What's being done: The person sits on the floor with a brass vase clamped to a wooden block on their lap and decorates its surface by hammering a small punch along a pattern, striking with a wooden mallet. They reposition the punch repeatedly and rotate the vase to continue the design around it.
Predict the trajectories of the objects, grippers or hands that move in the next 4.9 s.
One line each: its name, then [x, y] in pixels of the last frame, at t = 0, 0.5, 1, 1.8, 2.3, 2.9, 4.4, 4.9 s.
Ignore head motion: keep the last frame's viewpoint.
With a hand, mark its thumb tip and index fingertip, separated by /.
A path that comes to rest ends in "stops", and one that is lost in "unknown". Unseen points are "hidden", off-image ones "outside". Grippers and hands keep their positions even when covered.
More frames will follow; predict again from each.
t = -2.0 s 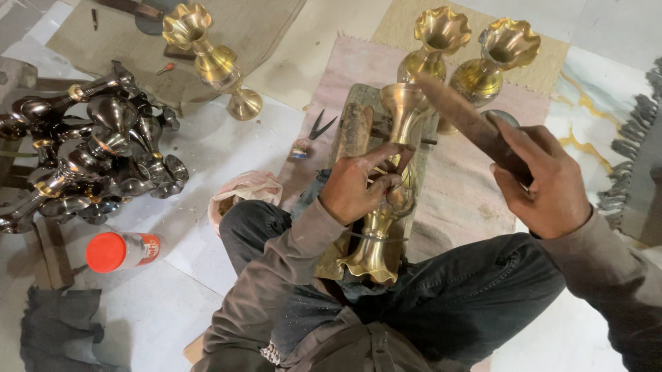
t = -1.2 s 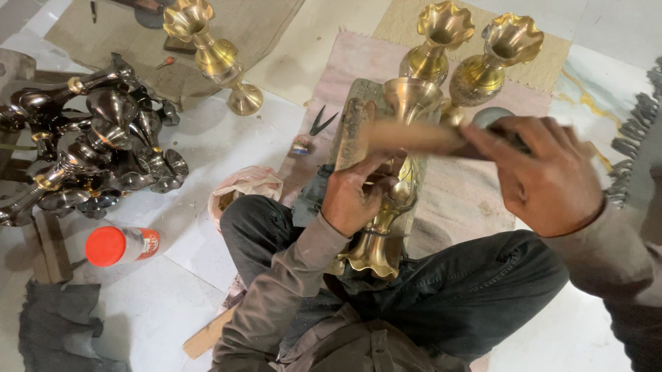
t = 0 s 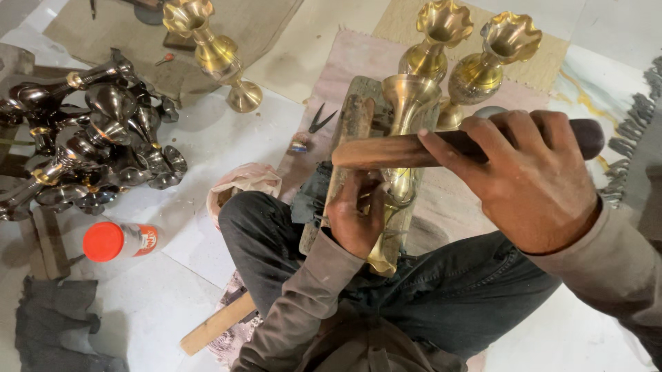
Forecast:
flat wooden mallet stick: [468, 147] [465, 154] [448, 166] [430, 178] [462, 182] [456, 183] [473, 177] [451, 187]
left hand: [379, 189]/[372, 166] [376, 197]/[366, 176] [378, 196]/[373, 185] [383, 199]/[378, 189] [385, 201]/[375, 186] [394, 188]/[401, 163] [384, 195]/[391, 176] [379, 204]/[380, 191]
right hand: [479, 155]/[430, 134] [457, 172]/[419, 143] [460, 177]/[422, 155] [455, 184]/[416, 162] [455, 195]/[420, 172] [484, 213]/[469, 175] [498, 197]/[465, 160] [498, 205]/[468, 173]

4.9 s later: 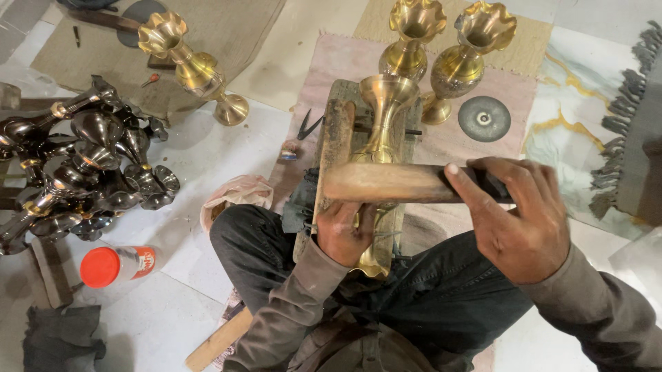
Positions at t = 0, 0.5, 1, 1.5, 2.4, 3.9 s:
flat wooden mallet stick: [437, 184] [438, 186] [446, 184] [442, 188] [438, 199] [434, 200]
left hand: [370, 205]/[369, 192] [370, 208]/[369, 193] [371, 204]/[372, 187] [370, 207]/[371, 194] [372, 213]/[374, 192] [333, 206]/[324, 198]
right hand: [486, 198]/[450, 169] [472, 200]/[426, 176] [475, 204]/[430, 169] [474, 205]/[431, 177] [462, 211]/[432, 191] [450, 237]/[455, 202]

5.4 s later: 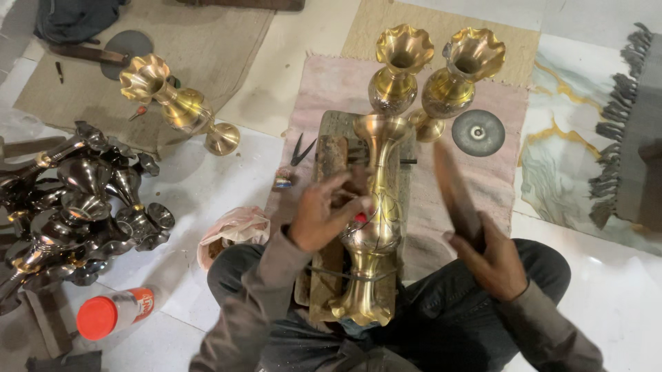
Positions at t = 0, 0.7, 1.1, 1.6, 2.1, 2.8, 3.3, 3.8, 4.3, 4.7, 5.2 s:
flat wooden mallet stick: [457, 198] [439, 192] [435, 157] [440, 159] [454, 162] [461, 160] [464, 166] [450, 173] [439, 156] [430, 134] [441, 130]
small metal engraving punch: [359, 188] [382, 171] [381, 169] [382, 171] [384, 172] [386, 175] [390, 178] [388, 180] [374, 175] [359, 180] [361, 182]
left hand: [370, 202]/[370, 175] [381, 190]/[382, 149] [380, 187]/[377, 147] [378, 188]/[381, 149] [380, 189]/[387, 154] [380, 192]/[389, 151] [381, 195]/[395, 158] [381, 196]/[394, 161] [374, 193]/[373, 156] [364, 193]/[350, 163] [369, 192]/[354, 163]
right hand: [452, 244]/[464, 232] [473, 209]/[455, 173] [469, 184]/[455, 142] [471, 188]/[461, 145] [471, 193]/[469, 148] [467, 198]/[470, 155] [476, 202]/[474, 165] [478, 199]/[476, 162] [484, 178]/[462, 138] [480, 143]/[442, 114] [476, 136]/[432, 110]

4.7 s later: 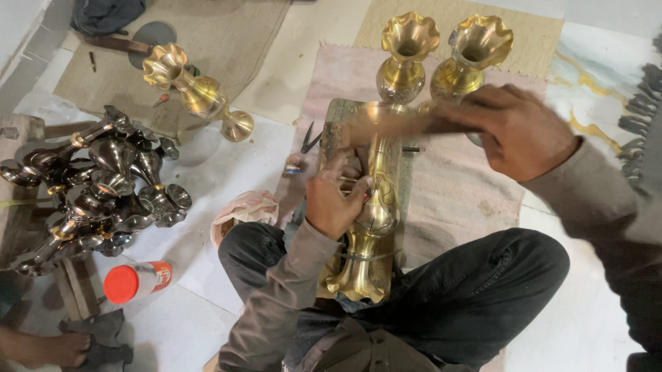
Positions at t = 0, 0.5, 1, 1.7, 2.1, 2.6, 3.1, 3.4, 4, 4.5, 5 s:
flat wooden mallet stick: [434, 123] [445, 119] [448, 123] [452, 155] [439, 113] [431, 131] [432, 131] [437, 110] [432, 132] [449, 126] [455, 120]
small metal engraving punch: [363, 167] [364, 169] [365, 168] [376, 155] [381, 153] [380, 154] [381, 156] [381, 158] stops
left hand: [368, 180]/[355, 151] [372, 179]/[358, 150] [372, 183]/[356, 152] [378, 169]/[374, 130] [379, 172]/[375, 134] [381, 171]/[375, 132] [382, 174]/[375, 133] [382, 175]/[376, 136] [381, 176]/[375, 138] [381, 178]/[375, 140] [383, 179]/[379, 142]
right hand: [485, 132]/[446, 103] [481, 126]/[436, 99] [482, 132]/[439, 104] [483, 171]/[450, 136] [471, 153]/[458, 111] [471, 149]/[450, 110] [468, 152]/[448, 112] [468, 152]/[459, 107] [474, 155]/[452, 117] [472, 154]/[463, 111] [481, 163]/[469, 122]

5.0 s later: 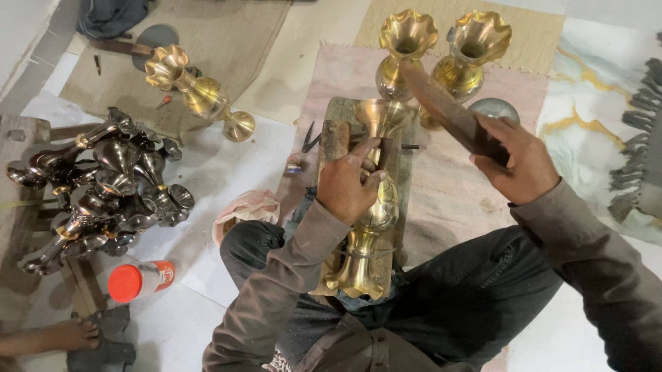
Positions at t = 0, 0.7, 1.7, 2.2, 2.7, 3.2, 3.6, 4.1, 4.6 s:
flat wooden mallet stick: [455, 117] [487, 130] [499, 182] [470, 193] [470, 194] [435, 198] [441, 191] [470, 143] [475, 144]
small metal engraving punch: [383, 159] [394, 162] [413, 182] [412, 179] [411, 181] [382, 167] [387, 165] [391, 165] [394, 167]
left hand: [383, 177]/[379, 140] [388, 180]/[396, 141] [397, 194]/[427, 169] [399, 193]/[423, 163] [397, 194]/[424, 165] [379, 183]/[384, 147] [385, 182]/[391, 145] [383, 184]/[390, 145] [388, 183]/[402, 142]
right hand: [481, 160]/[469, 119] [494, 178]/[498, 140] [486, 223]/[495, 188] [490, 223]/[499, 187] [495, 229]/[494, 194] [454, 232]/[454, 195] [473, 216]/[459, 181] [487, 187]/[488, 142] [487, 189]/[487, 149]

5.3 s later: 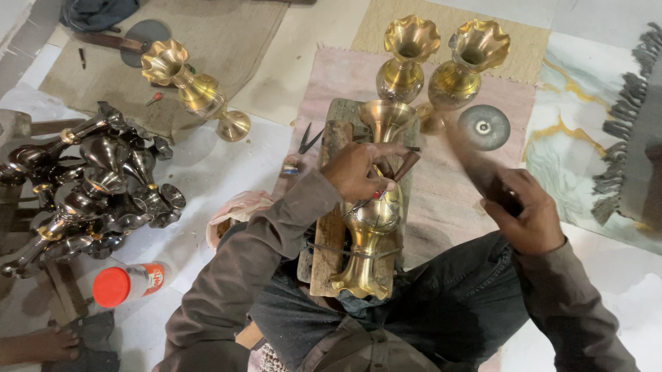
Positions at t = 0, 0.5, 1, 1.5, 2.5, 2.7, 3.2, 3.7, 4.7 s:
flat wooden mallet stick: [480, 167] [469, 179] [470, 181] [491, 188] [511, 182] [517, 182] [513, 207] [481, 206] [504, 216]
small metal engraving punch: [402, 170] [407, 173] [407, 177] [411, 176] [416, 182] [418, 183] [422, 184] [421, 189] [417, 195]
left hand: [393, 190]/[407, 151] [396, 190]/[410, 155] [396, 193]/[411, 159] [397, 192]/[415, 158] [405, 197]/[431, 163] [401, 196]/[430, 165] [400, 199]/[431, 171] [405, 202]/[430, 167] [396, 202]/[433, 179]
right hand: [486, 205]/[485, 164] [491, 209]/[494, 169] [494, 215]/[500, 177] [498, 216]/[510, 179] [502, 231]/[513, 197] [501, 235]/[521, 199] [503, 240]/[514, 199] [504, 245]/[519, 206] [506, 251]/[530, 215]

